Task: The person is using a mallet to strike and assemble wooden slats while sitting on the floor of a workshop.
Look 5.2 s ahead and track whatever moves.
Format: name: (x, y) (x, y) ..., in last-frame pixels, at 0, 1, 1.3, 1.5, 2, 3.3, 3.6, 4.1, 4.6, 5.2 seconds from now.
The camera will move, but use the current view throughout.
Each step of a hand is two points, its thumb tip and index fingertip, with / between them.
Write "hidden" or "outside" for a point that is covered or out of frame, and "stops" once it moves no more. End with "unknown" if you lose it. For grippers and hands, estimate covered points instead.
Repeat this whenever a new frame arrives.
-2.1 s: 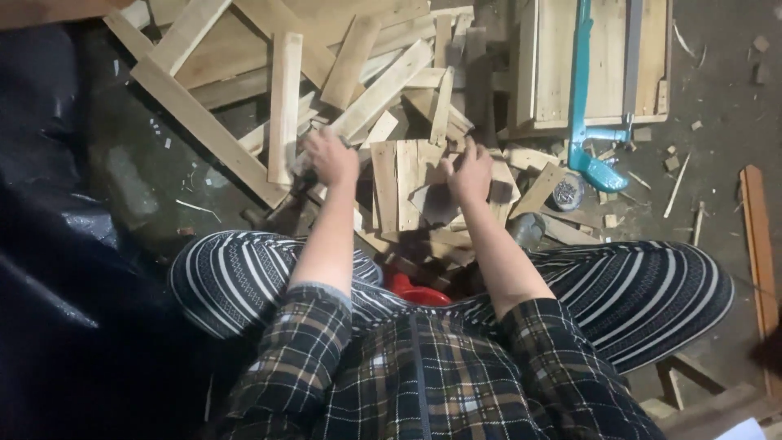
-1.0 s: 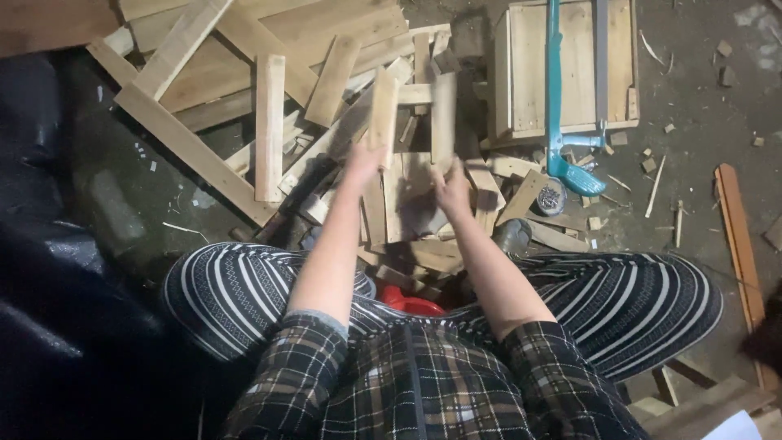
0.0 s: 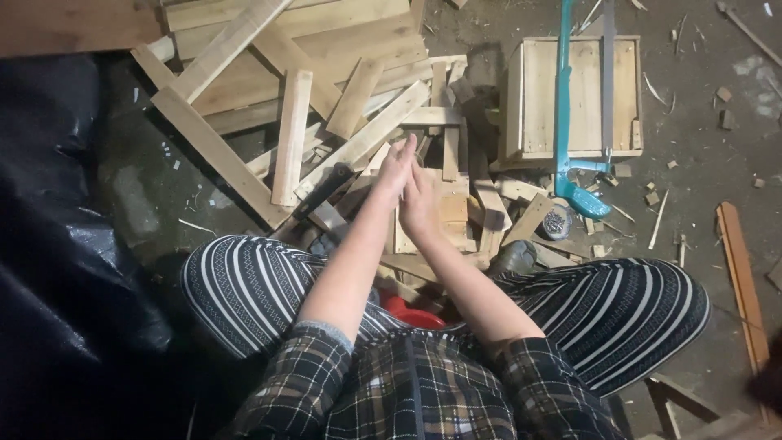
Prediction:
piece of sandpaper: hidden hidden (421, 188) (415, 187) (398, 184) hidden (415, 188) (416, 178) (413, 178) (409, 179)
left hand: (413, 133)/(410, 144) (404, 138)/(407, 151) (409, 141)/(410, 155) (410, 138)/(411, 153) (392, 146)/(400, 154) (401, 133)/(395, 131) (395, 133)/(389, 137) (416, 139)/(405, 137) (435, 146)/(416, 132) (411, 136)/(392, 126)
right hand: (398, 169)/(395, 152) (397, 163)/(392, 151) (423, 194)/(424, 169) (401, 173)/(395, 148) (396, 193)/(393, 166) (402, 205)/(387, 161) (421, 210)/(416, 180) (413, 198)/(413, 178) (415, 190)/(414, 172) (409, 194)/(400, 160)

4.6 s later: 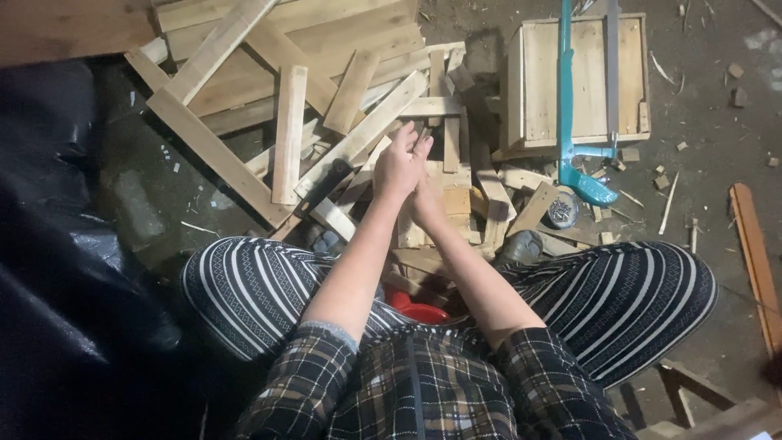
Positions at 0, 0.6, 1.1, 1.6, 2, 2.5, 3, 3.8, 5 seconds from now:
short wide wooden slat: (425, 175) (415, 171) (404, 169) (401, 178) (394, 173) (410, 163) (407, 175) (412, 140) (443, 208)
piece of sandpaper: (412, 173) (407, 174) (411, 176) (425, 179) (404, 170) (421, 150) (400, 174) (454, 146) (455, 200)
left hand: (431, 140)/(411, 126) (407, 130)/(387, 121) (385, 129)/(395, 129) (362, 149)/(377, 152) (369, 144)/(379, 144) (413, 143)/(410, 148) (393, 143)/(393, 156) (371, 123)/(380, 128) (366, 125)/(369, 134)
right hand: (415, 185)/(413, 167) (408, 189)/(397, 155) (414, 188)/(409, 167) (436, 194)/(425, 171) (413, 188)/(403, 166) (427, 179)/(421, 139) (403, 186)/(397, 156) (456, 163)/(460, 132) (458, 212)/(460, 211)

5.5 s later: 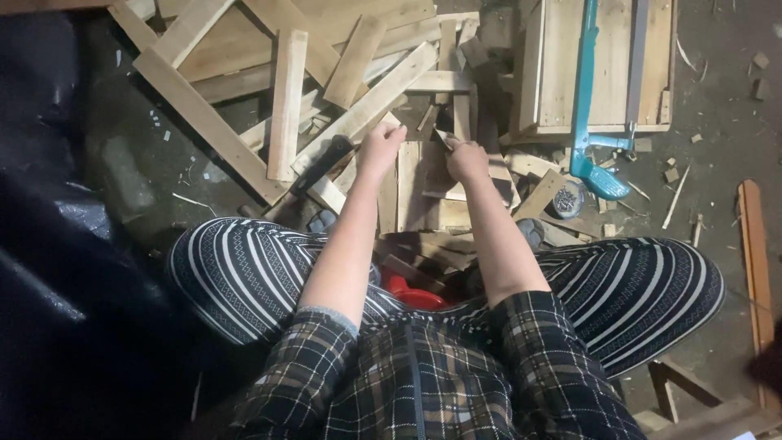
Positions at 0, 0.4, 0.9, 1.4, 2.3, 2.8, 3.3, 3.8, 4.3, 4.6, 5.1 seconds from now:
narrow wooden slat: (462, 117) (462, 117) (462, 117) (422, 75) (442, 109) (430, 147) (428, 148) (426, 149) stops
piece of sandpaper: (447, 141) (450, 128) (460, 141) (438, 122) (428, 126) (430, 130) (424, 132) (426, 129) (427, 131) (433, 133) (436, 149)
left hand: (404, 129)/(401, 134) (416, 141)/(410, 143) (423, 146)/(415, 148) (406, 113)/(408, 105) (413, 147)/(423, 125) (416, 144)/(416, 144) (420, 134)/(412, 123) (421, 115)/(415, 113) (412, 152)/(414, 119) (413, 152)/(421, 151) (430, 172)/(426, 152)
right hand: (449, 152)/(444, 140) (449, 144)/(453, 132) (460, 140)/(464, 133) (451, 124)/(453, 107) (435, 140)/(423, 124) (435, 169)/(421, 136) (422, 165)/(424, 144) (414, 152)/(404, 124) (431, 163)/(423, 126) (437, 143)/(438, 135) (445, 173)/(432, 151)

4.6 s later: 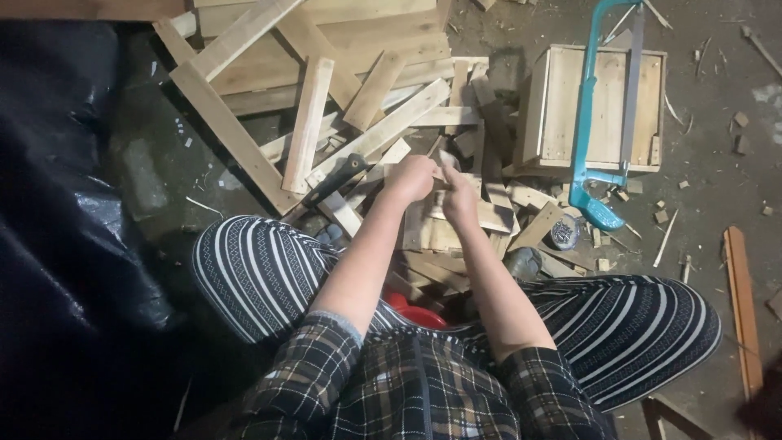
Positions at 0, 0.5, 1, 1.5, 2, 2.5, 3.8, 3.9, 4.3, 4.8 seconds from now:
narrow wooden slat: (442, 177) (448, 181) (429, 171) (427, 177) (417, 166) (430, 151) (453, 129) (467, 121) (497, 133) (497, 136)
piece of sandpaper: (444, 159) (445, 174) (468, 186) (483, 189) (496, 189) (430, 200) hidden hidden hidden hidden
teal hacksaw: (604, 125) (604, 125) (604, 125) (604, 125) (604, 125) (604, 125) (619, 124) (631, 120) (724, 133) (611, 141)
left hand: (424, 177)/(432, 175) (440, 197)/(436, 177) (408, 148)/(403, 140) (389, 143)/(384, 142) (375, 149)/(374, 146) (383, 149)/(380, 140) (416, 144)/(416, 147) (435, 144)/(434, 149) (473, 141)/(475, 136) (456, 149)/(453, 145)
right hand: (447, 169)/(448, 161) (452, 197)/(441, 175) (471, 201)/(461, 186) (488, 207)/(480, 189) (494, 203)/(494, 193) (438, 217)/(435, 201) (572, 188)/(610, 155) (589, 178)/(627, 150) (705, 196)/(728, 147) (615, 232)/(640, 200)

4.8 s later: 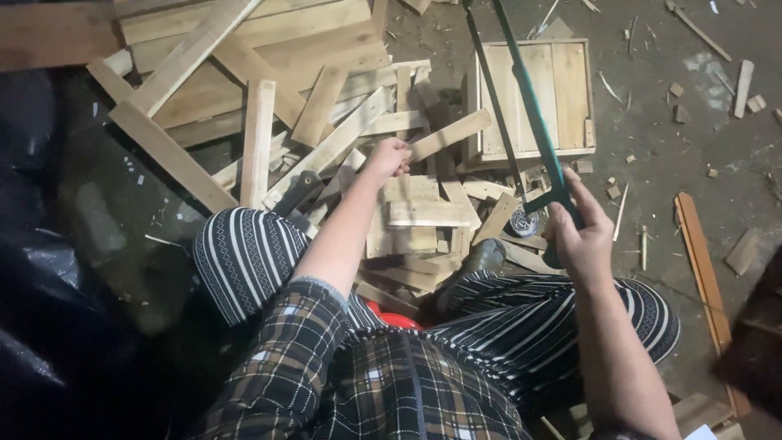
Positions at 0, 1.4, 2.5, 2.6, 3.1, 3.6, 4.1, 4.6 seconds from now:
narrow wooden slat: (447, 136) (448, 128) (395, 178) (393, 178) (398, 178) (378, 164) (354, 151) (361, 147)
teal hacksaw: (523, 122) (463, 141) (429, 208) (431, 207) (431, 207) (471, 149) (534, 109) (526, 120)
left hand: (410, 153)/(407, 150) (418, 136)/(416, 136) (377, 179)/(376, 175) (381, 182)/(377, 174) (376, 166)/(376, 169) (370, 182)/(362, 175) (365, 194)/(350, 183) (354, 193)/(352, 189)
right hand: (552, 205)/(568, 172) (477, 229)/(488, 197) (463, 280)/(467, 253) (467, 281)/(471, 254) (463, 280)/(466, 251) (495, 216)/(498, 187) (535, 154)/(535, 133) (430, 230)/(431, 193)

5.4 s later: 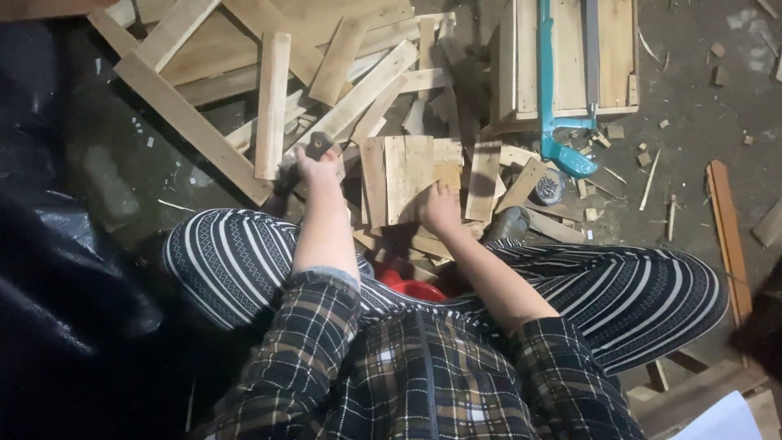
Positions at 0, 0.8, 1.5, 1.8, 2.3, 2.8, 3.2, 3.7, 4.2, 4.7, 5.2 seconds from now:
dark-headed mallet with wooden handle: (313, 152) (343, 101) (428, 121) (454, 140) (511, 108) (450, 99) (374, 115) (332, 163) (482, 66) (380, 121) (434, 109)
left hand: (294, 142)/(308, 149) (330, 90)/(344, 96) (425, 111)/(444, 122) (493, 102)/(518, 121) (441, 156)/(445, 154) (405, 176)/(368, 151) (400, 202)/(361, 158) (404, 200)/(371, 162) (422, 202)/(367, 159) (412, 204)/(371, 158) (409, 203)/(367, 154)
right hand: (426, 208)/(434, 185) (425, 163)/(430, 143) (419, 143)/(435, 124) (444, 123)/(443, 129) (483, 105)/(499, 75) (423, 109)/(425, 103) (363, 132)/(366, 119) (359, 165)/(359, 158) (456, 74)/(479, 65) (368, 135)/(383, 136) (409, 121)/(411, 97)

